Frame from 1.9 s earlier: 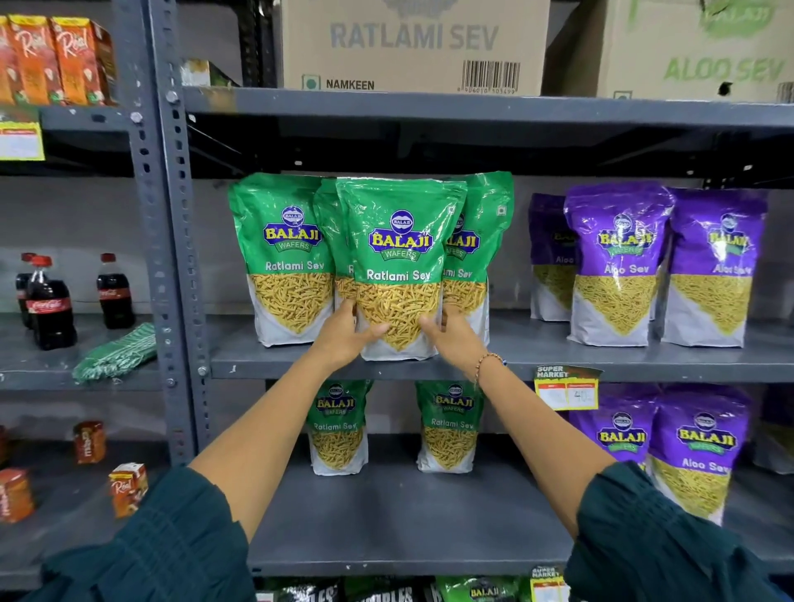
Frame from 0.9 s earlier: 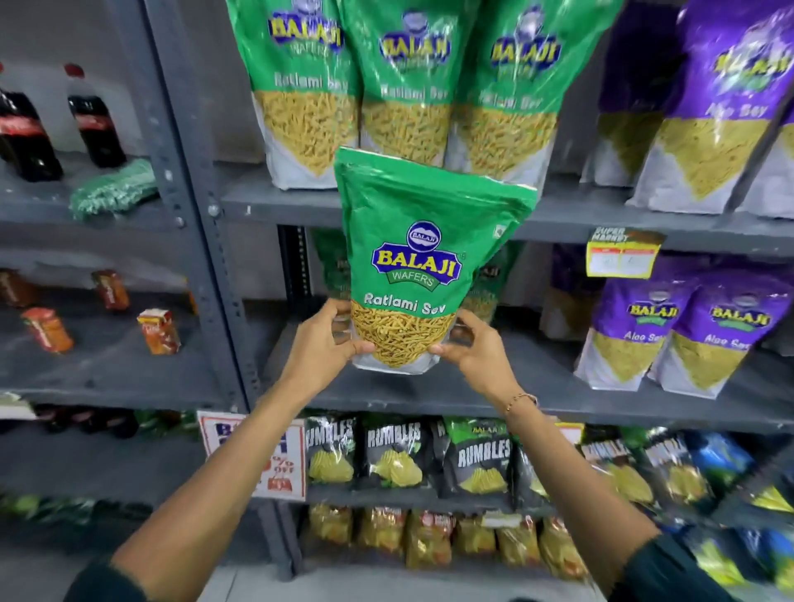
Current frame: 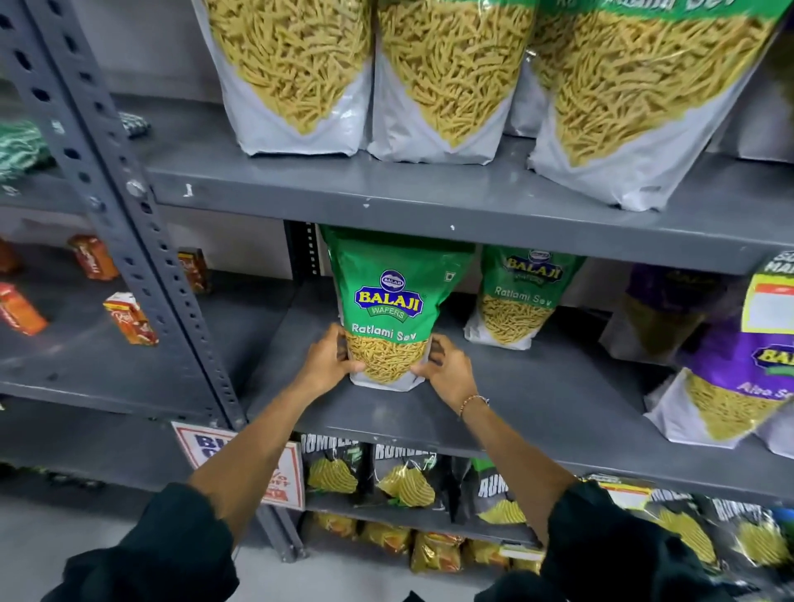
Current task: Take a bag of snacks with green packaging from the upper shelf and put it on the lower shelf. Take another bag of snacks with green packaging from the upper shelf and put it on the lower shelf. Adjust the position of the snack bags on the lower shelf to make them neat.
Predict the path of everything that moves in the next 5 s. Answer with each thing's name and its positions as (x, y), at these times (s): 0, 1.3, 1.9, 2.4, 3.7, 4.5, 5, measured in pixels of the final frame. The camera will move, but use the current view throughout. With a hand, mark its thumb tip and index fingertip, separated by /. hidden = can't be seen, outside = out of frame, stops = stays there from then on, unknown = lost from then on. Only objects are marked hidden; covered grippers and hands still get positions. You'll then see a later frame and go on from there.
green Balaji Ratlami Sev bag: (645, 81) outside outside (549, 296) (514, 330) (501, 343) (501, 343)
green Balaji Ratlami Sev bag: (447, 68) (447, 68) (447, 68) (447, 68) (447, 68) outside outside
left hand: (362, 371)/(352, 344) (633, 83)/(550, 80) outside/(698, 124) (536, 475)/(473, 368) (488, 379)/(469, 373) (442, 117)/(381, 97) (474, 131)/(425, 134)
right hand: (413, 372)/(424, 340) (655, 92)/(717, 71) outside (582, 471)/(620, 392) (525, 416)/(549, 405) (517, 93)/(537, 83) (522, 133)/(534, 112)

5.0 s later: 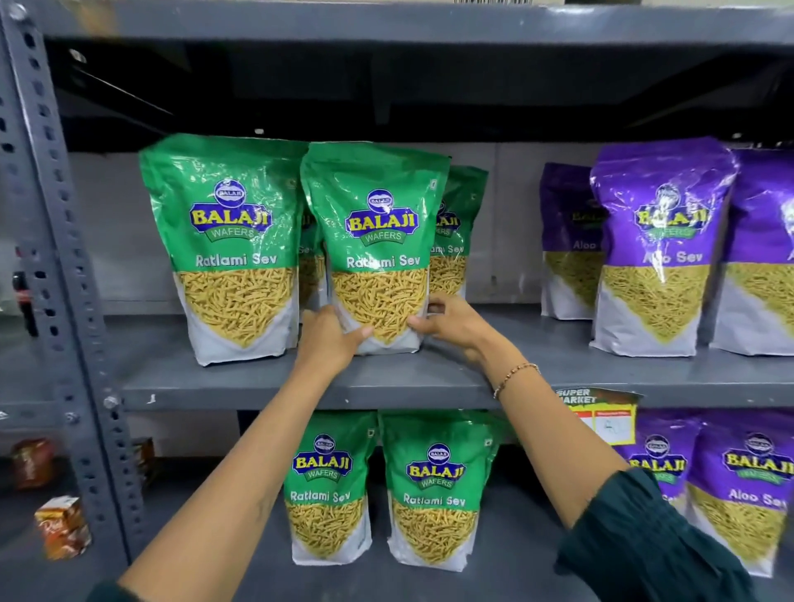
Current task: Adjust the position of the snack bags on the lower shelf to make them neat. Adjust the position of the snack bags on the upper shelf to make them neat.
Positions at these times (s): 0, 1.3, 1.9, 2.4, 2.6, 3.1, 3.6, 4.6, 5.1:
green Balaji Ratlami Sev bag: (329, 487) (329, 487) (329, 487) (329, 487) (329, 487) (329, 487) (339, 460) (311, 463) (307, 460)
green Balaji Ratlami Sev bag: (378, 248) (460, 311) stops
green Balaji Ratlami Sev bag: (231, 248) (231, 248) (257, 240) (288, 240) (288, 239) (296, 316) stops
left hand: (375, 324)/(346, 328) (437, 310)/(406, 291) (263, 323)/(233, 309) (287, 325)/(260, 303) (286, 325)/(260, 304) (257, 327)/(259, 315) (332, 533)/(302, 473) (302, 541)/(284, 508) (408, 547)/(380, 502)
right hand: (405, 323)/(417, 307) (504, 295)/(522, 278) (276, 319)/(313, 300) (308, 319)/(334, 304) (307, 322)/(333, 305) (326, 328)/(325, 321) (349, 542)/(386, 501) (330, 538)/(354, 513) (462, 557)/(476, 561)

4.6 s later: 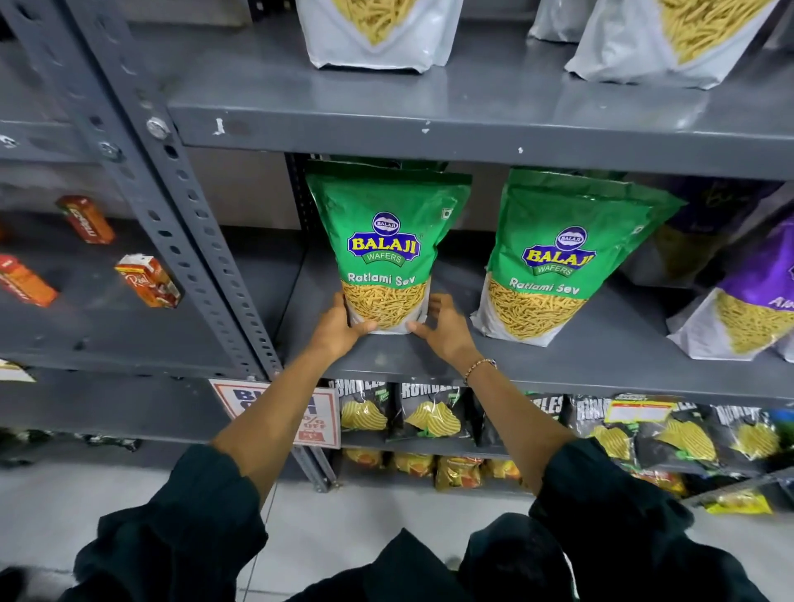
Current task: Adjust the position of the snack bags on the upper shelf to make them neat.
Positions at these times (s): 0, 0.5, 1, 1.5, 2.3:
green Balaji Ratlami Sev bag: (556, 261) (556, 261) (575, 262) (606, 267) (600, 267)
left hand: (379, 327)/(352, 297) (493, 338)/(458, 296) (510, 330)/(490, 303) (534, 332)/(510, 310) (531, 337)/(492, 303)
right hand: (409, 326)/(429, 304) (545, 348)/(556, 351) (557, 336)/(567, 316) (585, 338)/(589, 316) (581, 335)/(599, 323)

